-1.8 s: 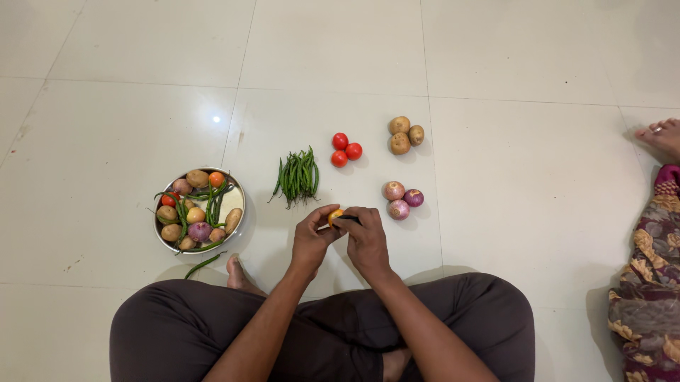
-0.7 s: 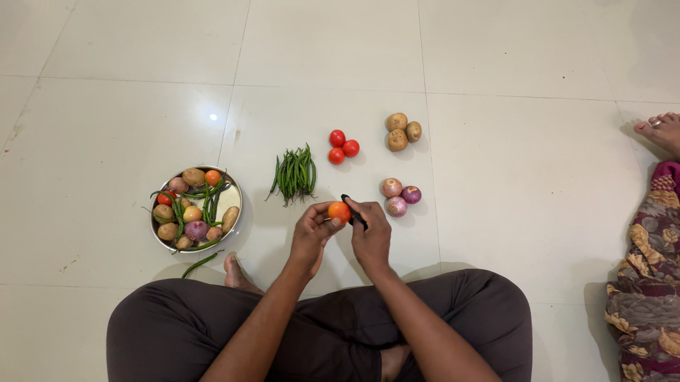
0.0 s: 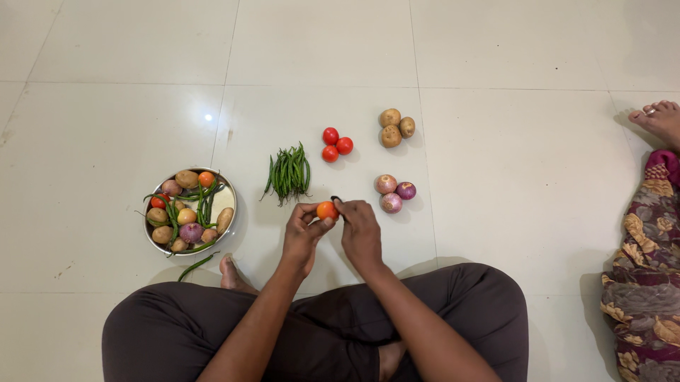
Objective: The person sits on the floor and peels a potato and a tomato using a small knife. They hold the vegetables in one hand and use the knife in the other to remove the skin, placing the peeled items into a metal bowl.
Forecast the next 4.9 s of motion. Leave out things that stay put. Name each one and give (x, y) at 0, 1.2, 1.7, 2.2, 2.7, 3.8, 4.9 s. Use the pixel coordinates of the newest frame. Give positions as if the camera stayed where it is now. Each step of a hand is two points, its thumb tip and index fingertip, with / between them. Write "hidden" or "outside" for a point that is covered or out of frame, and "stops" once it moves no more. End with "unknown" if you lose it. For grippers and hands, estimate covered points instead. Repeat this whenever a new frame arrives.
orange tomato: (327, 211) (333, 216) (331, 218) (307, 213) (281, 212) (318, 228) (371, 243)
small black cloth: (338, 202) (341, 212) (338, 215) (319, 265) hidden hidden hidden
left hand: (330, 219)/(322, 206) (336, 222)/(333, 203) (335, 226)/(331, 206) (316, 217)/(304, 200) (289, 217)/(276, 200) (327, 241)/(312, 209) (363, 260)/(349, 228)
right hand: (345, 216)/(336, 201) (351, 215)/(337, 204) (348, 219)/(336, 206) (326, 266)/(325, 264) (296, 306)/(284, 288) (289, 312)/(282, 303) (370, 256)/(363, 236)

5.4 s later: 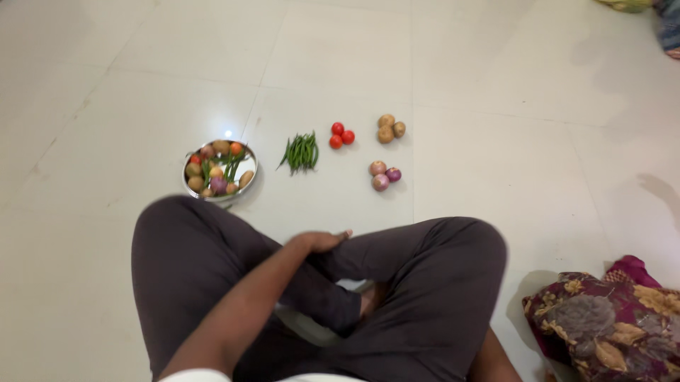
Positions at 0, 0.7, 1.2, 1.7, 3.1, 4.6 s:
small black cloth: hidden (297, 228) (297, 228) hidden (353, 152) (342, 157)
left hand: (354, 231)/(340, 247) (308, 280)/(291, 298) (297, 221)/(301, 218) (288, 254)/(286, 251) (316, 146)/(328, 146) (327, 163)/(331, 153)
right hand: (453, 249)/(458, 239) (436, 255)/(441, 242) (439, 247)/(437, 236) (442, 254)/(439, 241) (355, 149)/(354, 146) (345, 162)/(339, 148)

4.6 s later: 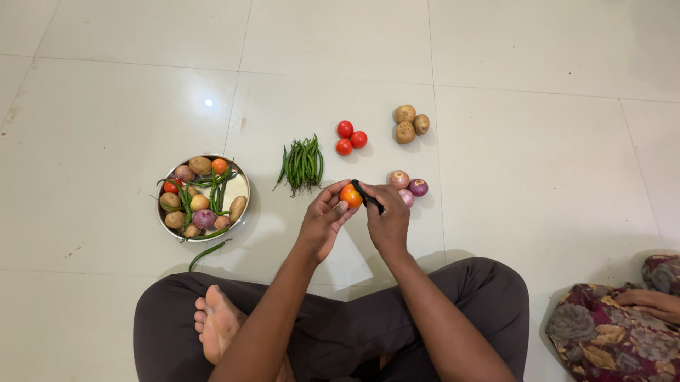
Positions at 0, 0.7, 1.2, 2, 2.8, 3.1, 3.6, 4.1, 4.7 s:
small black cloth: (368, 196) (368, 192) (370, 190) (395, 177) (350, 197) (369, 194) (370, 192) (365, 190) (354, 193)
right hand: (369, 199)/(361, 183) (370, 196)/(362, 183) (370, 194)/(360, 179) (395, 176)/(398, 159) (362, 203)/(348, 193) (371, 195)/(360, 181) (370, 194)/(359, 178) (370, 195)/(355, 181) (364, 198)/(352, 188)

